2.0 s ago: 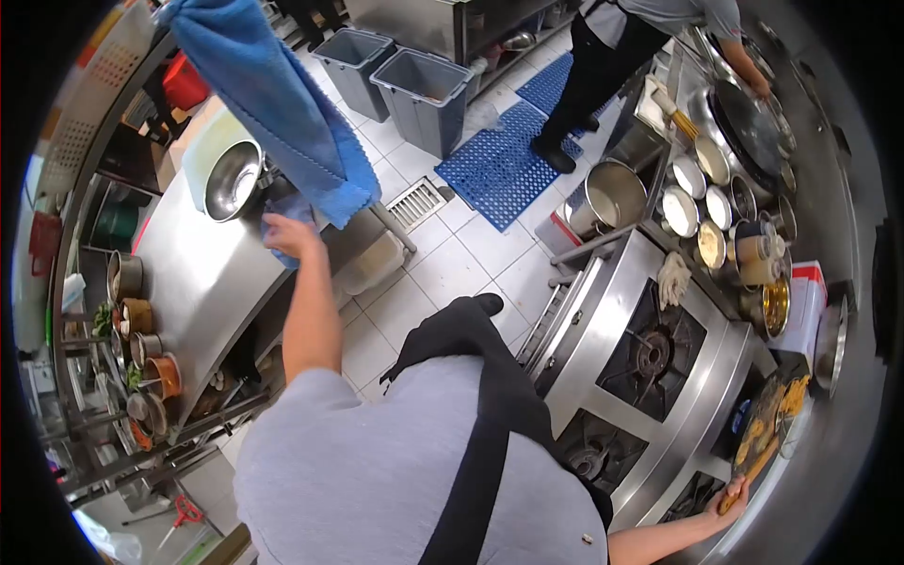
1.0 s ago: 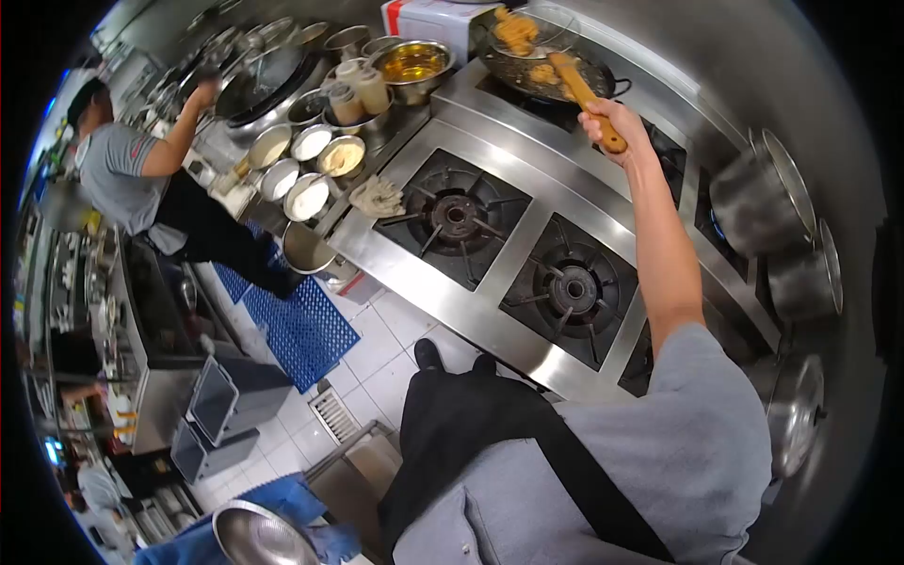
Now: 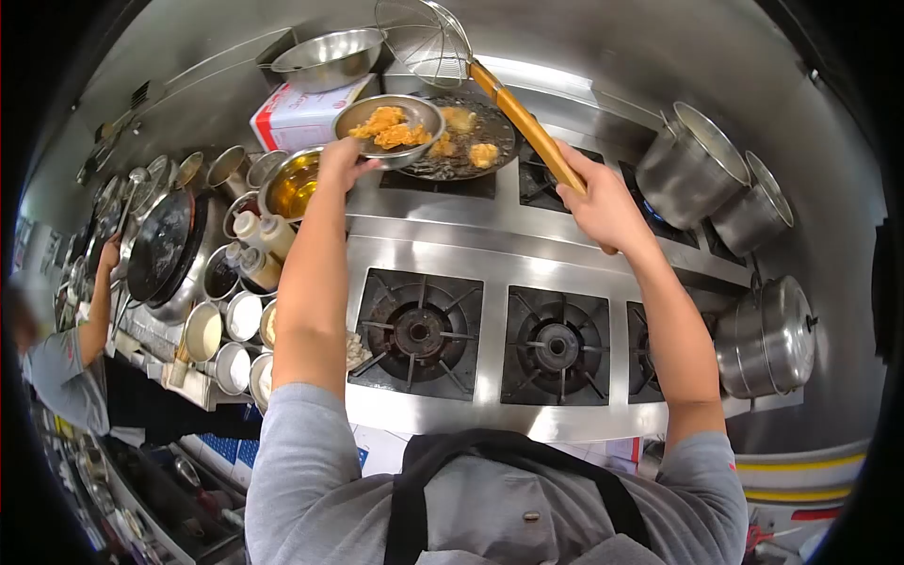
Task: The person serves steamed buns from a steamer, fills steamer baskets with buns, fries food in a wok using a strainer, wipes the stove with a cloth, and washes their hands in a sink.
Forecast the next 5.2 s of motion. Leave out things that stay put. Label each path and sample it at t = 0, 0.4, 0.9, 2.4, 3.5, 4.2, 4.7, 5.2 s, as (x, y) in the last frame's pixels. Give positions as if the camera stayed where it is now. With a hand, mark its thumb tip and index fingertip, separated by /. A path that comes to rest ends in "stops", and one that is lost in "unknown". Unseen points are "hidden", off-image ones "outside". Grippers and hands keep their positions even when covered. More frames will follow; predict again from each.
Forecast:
wire strainer with wooden handle: (477, 73) (487, 142) (484, 143) (516, 159) (509, 92) (526, 138) (535, 127) (498, 101)
small steel bowl: (388, 131) (354, 152) (344, 161) (365, 146) (409, 132) (349, 153) (391, 142) (431, 137)
golden fried chicken pieces: (388, 129) (357, 153) (347, 161) (369, 142) (414, 126) (354, 151) (393, 139) (435, 130)
left hand: (357, 140)/(363, 136) (320, 169)/(326, 167) (310, 177)/(315, 175) (335, 160)/(338, 156) (381, 144)/(383, 140) (317, 173)/(323, 169) (359, 151)/(362, 149) (397, 142)/(398, 141)
right hand: (566, 188)/(557, 139) (548, 215)/(535, 184) (537, 208)/(526, 195) (562, 221)/(552, 210) (568, 194)/(564, 153) (547, 189)/(541, 186) (567, 192)/(558, 176) (581, 209)/(572, 164)

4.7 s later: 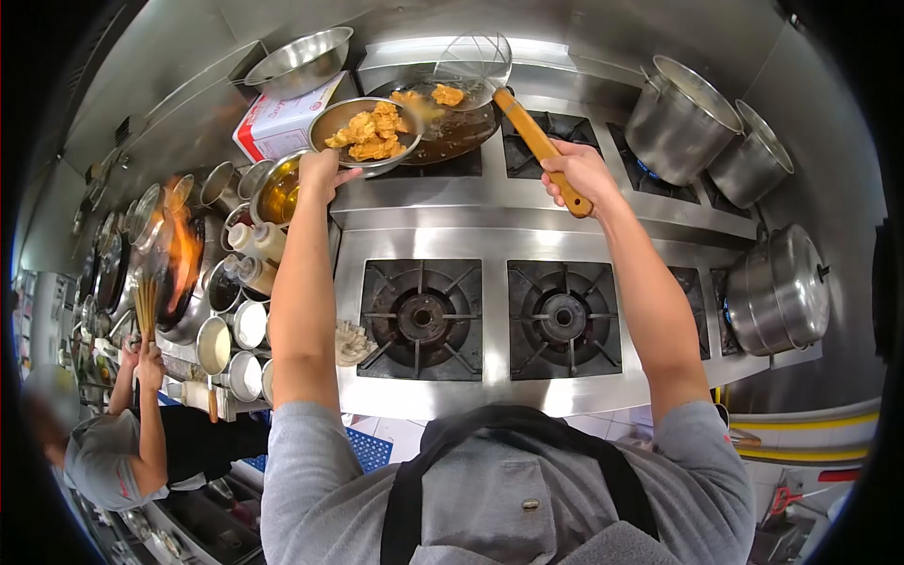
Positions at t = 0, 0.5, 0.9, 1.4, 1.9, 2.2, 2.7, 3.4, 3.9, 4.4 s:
wire strainer with wooden handle: (503, 99) (457, 78) (471, 65) (454, 85) (453, 95) (448, 104) (454, 110) (498, 72) (493, 64) (479, 72)
small steel bowl: (366, 136) (405, 125) (373, 134) (319, 134) (320, 131) (320, 128) (318, 128) (362, 117) (400, 105) (385, 123)
golden fried chicken pieces: (369, 133) (409, 118) (377, 129) (323, 128) (324, 126) (324, 124) (322, 124) (366, 112) (400, 97) (387, 119)
left hand: (336, 149)/(340, 146) (372, 135)/(375, 133) (338, 153)/(344, 152) (288, 163)/(295, 158) (289, 154)/(295, 151) (290, 152)/(296, 148) (290, 151)/(295, 146) (340, 129)/(343, 126) (385, 110)/(385, 110) (363, 138)/(366, 134)
right hand: (545, 159)/(535, 144) (557, 173)/(543, 129) (537, 146)/(523, 110) (511, 133)/(497, 117) (500, 133)/(491, 128) (493, 140)/(488, 137) (499, 151)/(495, 149) (562, 146)/(549, 130) (577, 162)/(564, 121) (556, 171)/(548, 132)

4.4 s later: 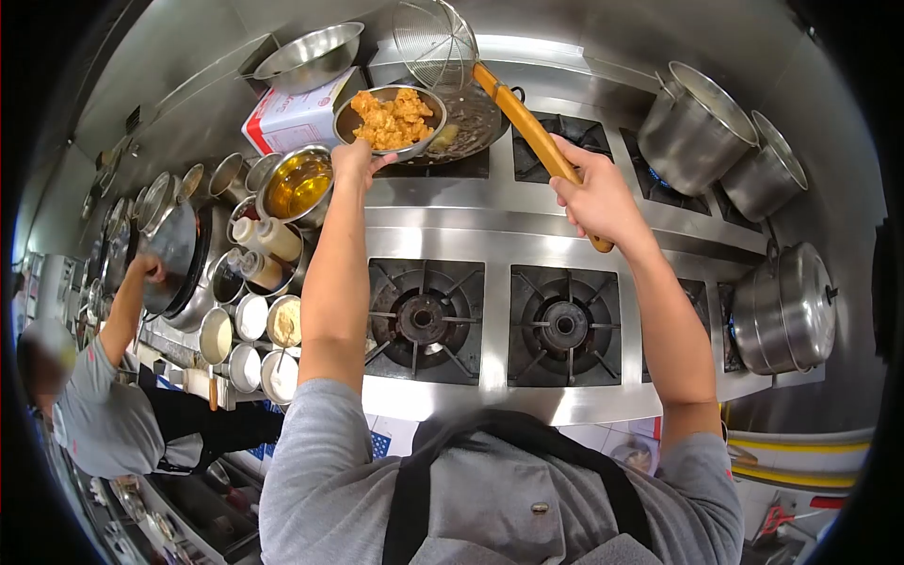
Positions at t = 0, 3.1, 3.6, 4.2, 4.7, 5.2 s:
wire strainer with wooden handle: (482, 75) (487, 107) (476, 141) (428, 129) (460, 126) (431, 117)
left hand: (367, 138)/(370, 133) outside (381, 503)/(380, 493) (331, 378)/(338, 373) (364, 354)/(373, 353) (365, 353)/(372, 352)
right hand: (558, 180)/(552, 138) (539, 155)/(525, 141) (512, 201)/(507, 185) (474, 199)/(470, 182) (487, 187)/(489, 167) (468, 177)/(468, 155)

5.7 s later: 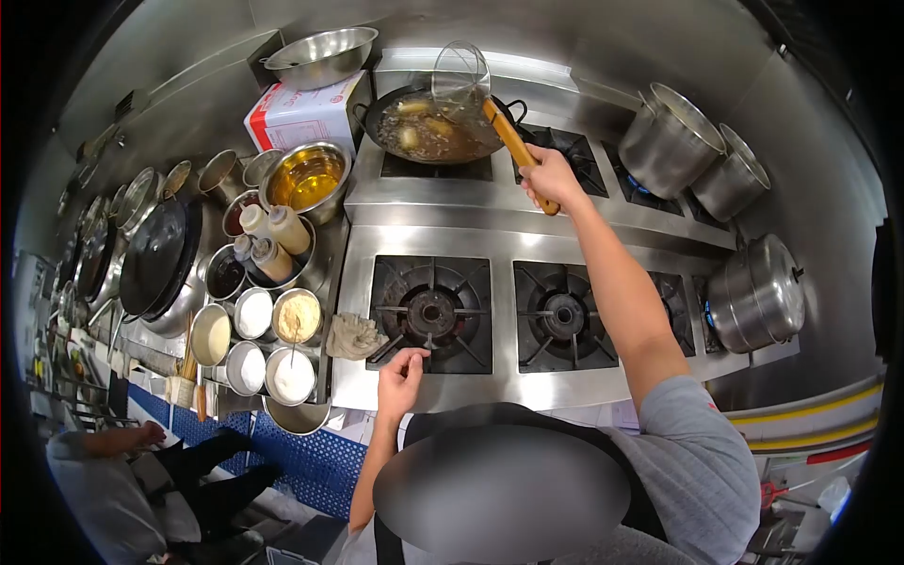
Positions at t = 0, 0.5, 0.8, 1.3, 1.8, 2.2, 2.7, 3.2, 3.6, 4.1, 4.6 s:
wire strainer with wooden handle: (489, 107) (520, 126) (506, 146) (474, 134) (486, 131) (492, 120) (504, 139) (479, 138) (272, 139) (198, 162) (285, 46)
left hand: (419, 353)/(426, 352) (437, 383)/(443, 381) (433, 395)/(439, 392) (412, 373)/(417, 368) (403, 359)/(409, 354) (412, 357)/(417, 350) (408, 362)/(413, 355) (396, 367)/(401, 359) (347, 385)/(354, 374) (295, 405)/(300, 394) (216, 411)/(224, 408)
right hand: (524, 168)/(516, 153) (545, 184)/(542, 180) (534, 188)/(529, 190) (515, 182)/(508, 179) (522, 184)/(513, 174) (530, 177)/(521, 165) (537, 197)/(528, 188) (523, 185)/(511, 178) (313, 148)/(310, 150) (218, 172)/(218, 163) (264, 50)/(265, 49)

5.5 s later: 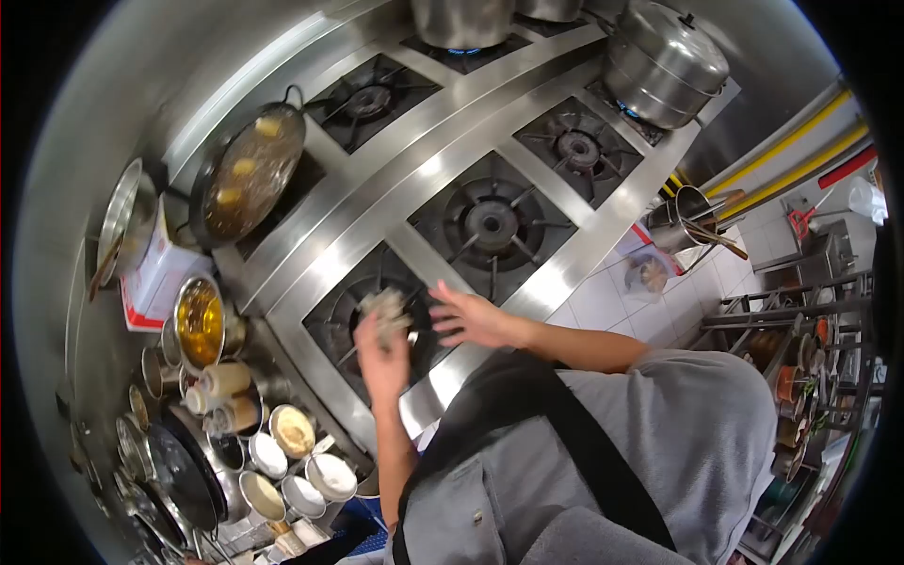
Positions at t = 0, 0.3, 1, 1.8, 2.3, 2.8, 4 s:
beige wiping cloth: (384, 314) (467, 84) (570, 48) (350, 314) (409, 420) hidden hidden
left hand: (399, 333)/(372, 309) (464, 263)/(445, 239) (476, 319)/(466, 312) (460, 419)/(436, 410) (402, 418)/(393, 408) (577, 282)/(570, 266) (844, 273)/(842, 275)
right hand: (443, 281)/(424, 301) (467, 82)/(466, 74) (562, 58)/(567, 56) (361, 317)/(363, 313) (453, 408)/(449, 403) (720, 339)/(716, 338) (845, 310)/(846, 306)

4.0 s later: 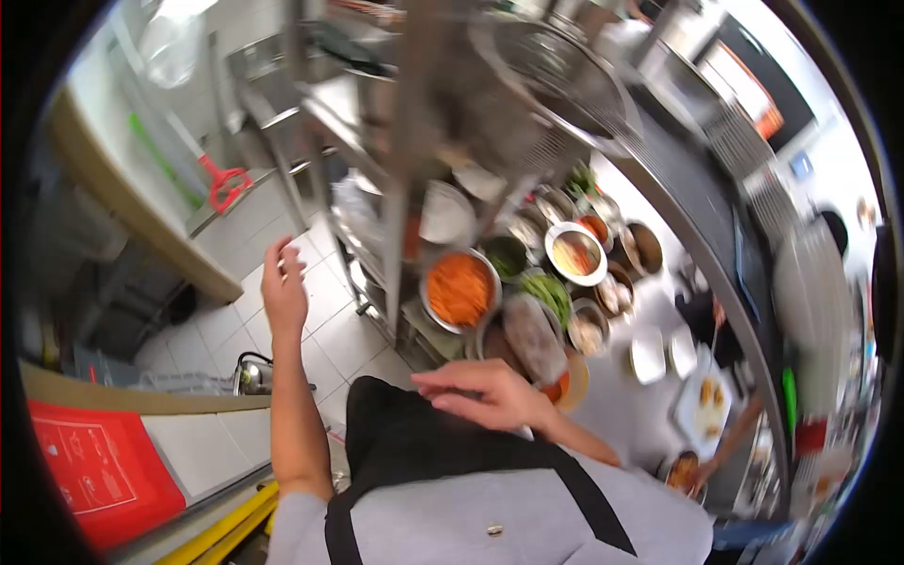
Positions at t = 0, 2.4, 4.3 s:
left hand: (288, 246)/(292, 236) (292, 75)/(300, 77) (316, 181)/(327, 183)
right hand: (442, 402)/(418, 377) (288, 78)/(290, 82) (292, 235)/(293, 250)

